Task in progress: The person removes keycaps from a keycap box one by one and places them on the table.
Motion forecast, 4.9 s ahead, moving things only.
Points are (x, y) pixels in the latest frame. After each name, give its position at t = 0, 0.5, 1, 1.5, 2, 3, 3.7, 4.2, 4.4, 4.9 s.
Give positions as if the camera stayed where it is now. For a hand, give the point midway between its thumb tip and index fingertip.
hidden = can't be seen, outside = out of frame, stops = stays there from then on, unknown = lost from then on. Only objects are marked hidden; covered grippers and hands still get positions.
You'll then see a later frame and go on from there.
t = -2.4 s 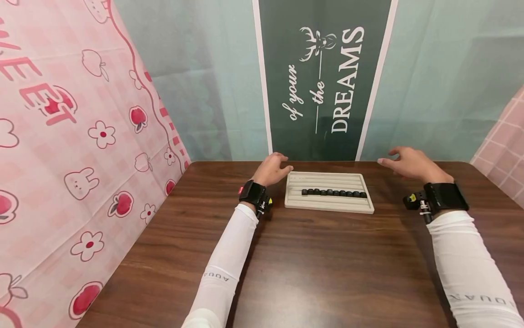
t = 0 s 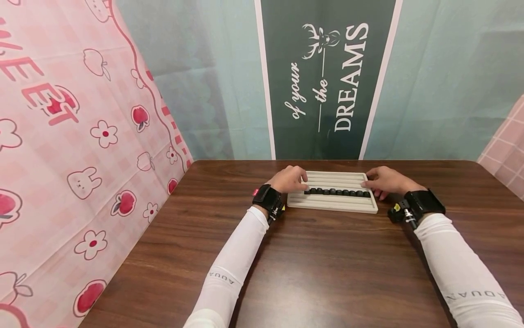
black keycap: (307, 191) (307, 191) (307, 190) (308, 190) (308, 191) (317, 191) (351, 197) (369, 204) (373, 208) (374, 210)
left hand: (315, 186) (316, 190) (315, 191) (315, 193) (312, 193) (320, 194) (358, 201) (378, 208) (382, 214) (382, 217)

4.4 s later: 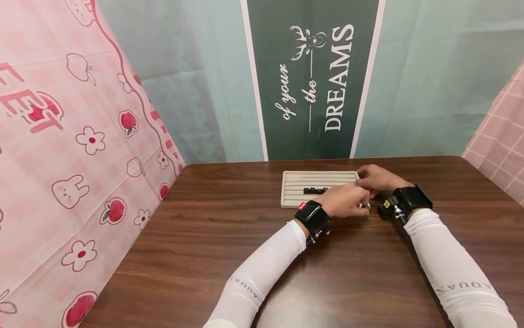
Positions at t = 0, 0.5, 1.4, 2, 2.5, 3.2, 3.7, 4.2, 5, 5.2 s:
left hand: (373, 211) (373, 214) (375, 218) (375, 215) (371, 215) (378, 218) (378, 215) (376, 198) (349, 148) (339, 136)

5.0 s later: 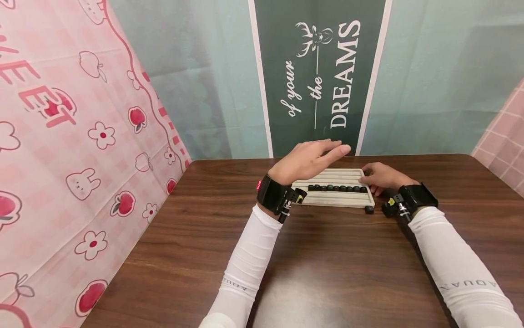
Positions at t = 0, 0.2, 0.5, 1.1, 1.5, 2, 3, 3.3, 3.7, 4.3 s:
left hand: (354, 144) (343, 132) (333, 128) (322, 138) (320, 148) (320, 161) (320, 179) (319, 182) (319, 186) (319, 190)

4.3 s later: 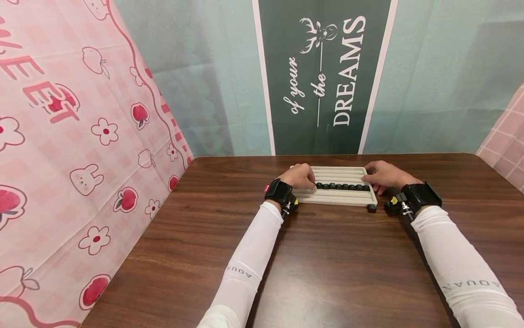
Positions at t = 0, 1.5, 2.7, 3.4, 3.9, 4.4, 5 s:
black keycap: (314, 184) hidden hidden (333, 178) (349, 177) (359, 186) (365, 203)
left hand: (322, 188) (311, 190) (326, 187) (340, 182) (362, 180) (371, 189) (372, 207)

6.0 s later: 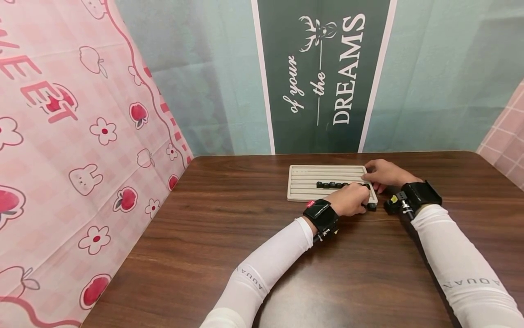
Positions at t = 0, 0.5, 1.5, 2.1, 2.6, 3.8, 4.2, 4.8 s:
left hand: (373, 210) (374, 209) (376, 208) (379, 214) (397, 233) (386, 197) (358, 170) (344, 156)

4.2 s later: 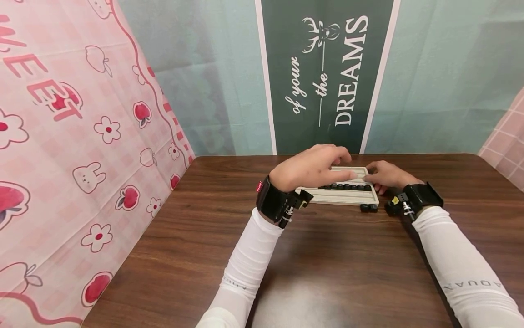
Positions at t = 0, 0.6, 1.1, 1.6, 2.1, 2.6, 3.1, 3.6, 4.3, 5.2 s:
left hand: (360, 171) (346, 156) (337, 156) (333, 165) (333, 172) (332, 178) (332, 183) (331, 186) (325, 187) (323, 187)

